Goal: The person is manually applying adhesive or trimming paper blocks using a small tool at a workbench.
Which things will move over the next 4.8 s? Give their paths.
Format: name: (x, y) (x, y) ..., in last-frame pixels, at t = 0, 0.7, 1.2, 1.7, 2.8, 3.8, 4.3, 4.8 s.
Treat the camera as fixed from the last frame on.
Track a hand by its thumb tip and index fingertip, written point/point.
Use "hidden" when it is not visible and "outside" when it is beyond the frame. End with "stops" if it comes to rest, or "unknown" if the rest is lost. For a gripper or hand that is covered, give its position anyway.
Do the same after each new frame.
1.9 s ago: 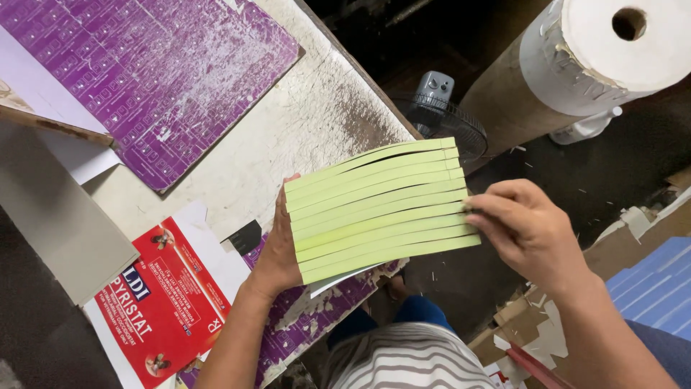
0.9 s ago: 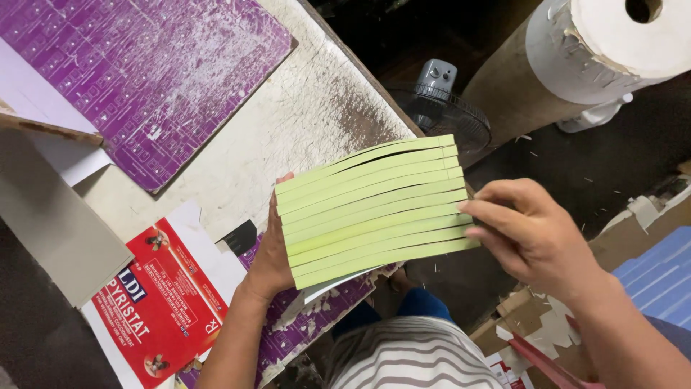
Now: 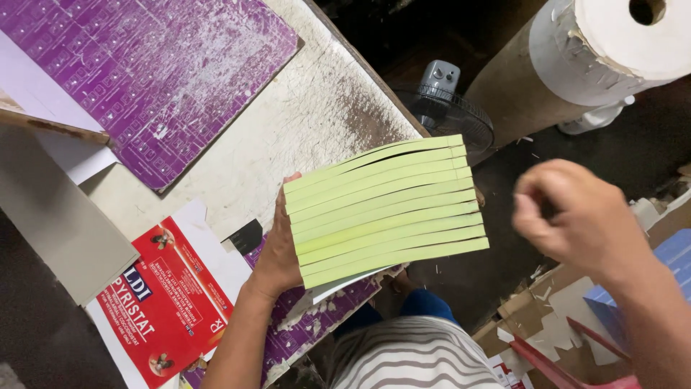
tall stack of green-spined paper pads: (384, 212) (388, 213) (385, 215) (381, 212) (381, 218) (381, 220) (416, 213) (436, 228)
left hand: (339, 251)/(299, 186) (343, 256)/(302, 191) (346, 263)/(302, 187) (341, 259)/(309, 192) (342, 264)/(307, 199) (341, 262)/(306, 200) (358, 253)/(317, 179) (362, 267)/(318, 184)
right hand: (519, 209)/(527, 205) (481, 214)/(486, 199) (454, 267)/(482, 216) (474, 268)/(462, 224) (459, 262)/(483, 226) (451, 273)/(466, 153) (462, 259)/(446, 207) (457, 250)/(453, 196)

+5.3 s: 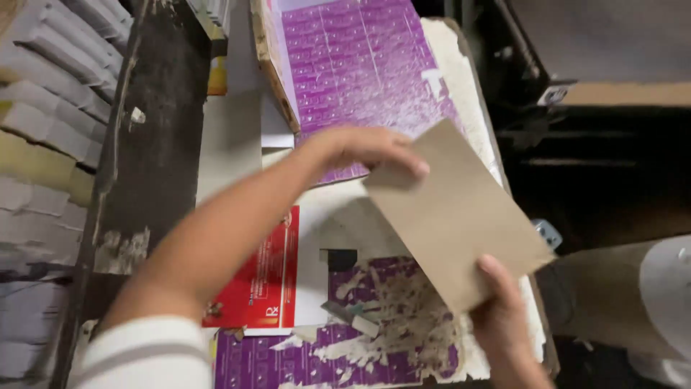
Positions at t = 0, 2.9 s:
left hand: (424, 175)/(424, 159) (572, 327)/(571, 300)
right hand: (489, 261)/(489, 244) outside

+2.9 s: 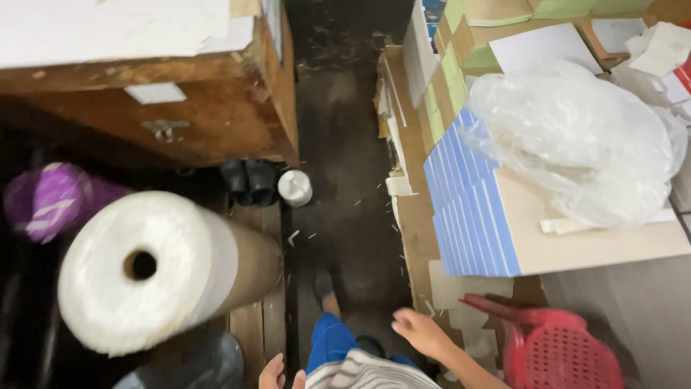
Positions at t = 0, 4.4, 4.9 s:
right hand: (396, 326)/(398, 318) (401, 188)/(388, 172) (448, 247)/(438, 250)

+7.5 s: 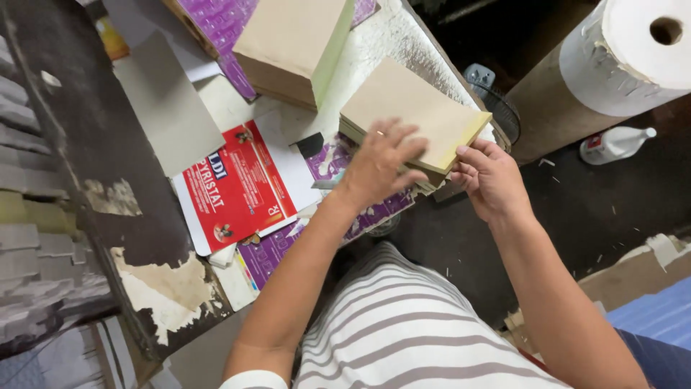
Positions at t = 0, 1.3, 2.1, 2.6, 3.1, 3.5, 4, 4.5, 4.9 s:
short stack of brown-covered paper pads: (410, 117) (289, 163) stops
single green-spined paper pad: hidden (316, 260) (272, 251) (277, 229) (293, 235) (304, 240) (301, 240) (302, 242) (308, 246)
small white-handled knife: (330, 183) (330, 183) (396, 154) (343, 269) (332, 276) (330, 265) (328, 269) (325, 270) (332, 272)
left hand: (423, 174)/(417, 144) (287, 297)/(272, 276) (257, 293)/(239, 268) (253, 283)/(235, 263) (262, 279)/(248, 262) (264, 284)/(255, 262) (271, 288)/(258, 268) (269, 291)/(258, 275) (273, 287)/(262, 273)
right hand: (463, 148)/(459, 142) (318, 288)/(282, 271) (371, 175)/(367, 170) (332, 279)/(324, 289) (319, 287)/(307, 297) (322, 276)/(306, 287) (321, 282)/(311, 290) (318, 281)/(306, 289) (324, 282)/(310, 287)

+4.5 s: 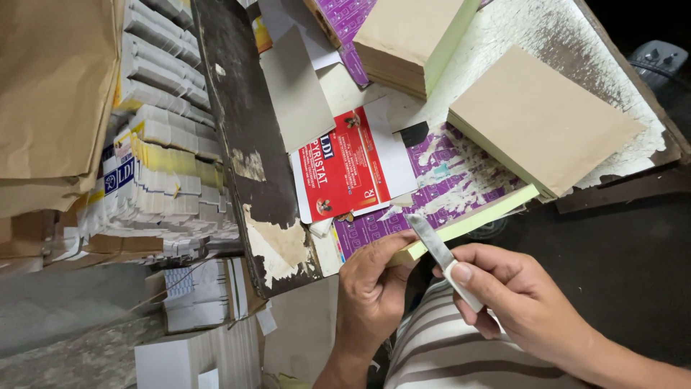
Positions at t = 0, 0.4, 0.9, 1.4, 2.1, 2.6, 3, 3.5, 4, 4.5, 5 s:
single green-spined paper pad: (468, 223) (473, 228) (475, 230) (475, 230) (477, 236) (481, 241) (476, 240) (446, 222) (450, 229) (445, 211) (464, 220)
small white-handled knife: (446, 260) (451, 266) (457, 262) (451, 263) (451, 266) (461, 276) (457, 272) (466, 243) (472, 233) (466, 249) (457, 262)
left hand: (414, 257)/(409, 237) (418, 255)/(415, 237) (416, 260)/(415, 239) (421, 260)/(416, 244) (425, 265)/(422, 246) (424, 264)/(422, 243) (421, 263)/(421, 242) (413, 264)/(421, 234) (412, 265)/(422, 233) (411, 254)/(405, 226) (408, 257)/(410, 235)
right hand: (462, 269)/(442, 270) (468, 272)/(445, 270) (477, 267)/(452, 269) (467, 268)/(445, 272) (474, 270)/(446, 274) (477, 280)/(459, 285) (477, 284)/(457, 288) (450, 287)/(468, 253) (458, 256)/(448, 246) (485, 262)/(458, 263) (466, 280)/(453, 282)

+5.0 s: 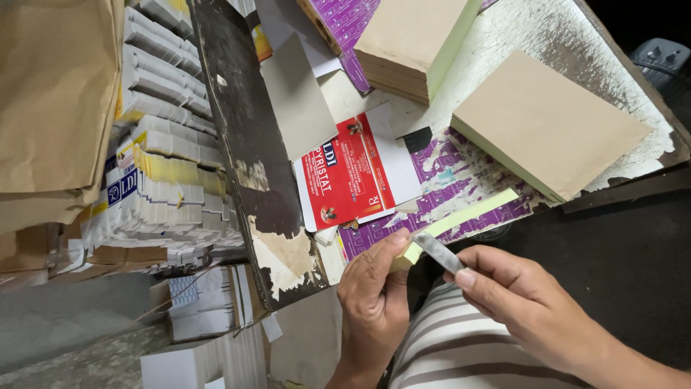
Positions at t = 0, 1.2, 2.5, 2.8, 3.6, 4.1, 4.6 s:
single green-spined paper pad: (456, 219) (463, 223) (442, 216) (446, 217) (438, 226) (432, 234) (446, 247)
small white-handled knife: (451, 263) (444, 262) (449, 271) (447, 267) (446, 266) (488, 268) (444, 281)
left hand: (404, 260)/(403, 239) (413, 263)/(413, 244) (403, 262)/(410, 236) (406, 264)/(410, 237) (408, 274)/(413, 241) (409, 268)/(414, 246) (410, 281)/(405, 252)
right hand: (464, 279)/(452, 281) (457, 279)/(442, 284) (456, 277)/(437, 287) (454, 271)/(436, 284) (452, 267)/(436, 283) (493, 263)/(477, 278) (444, 284)/(425, 244)

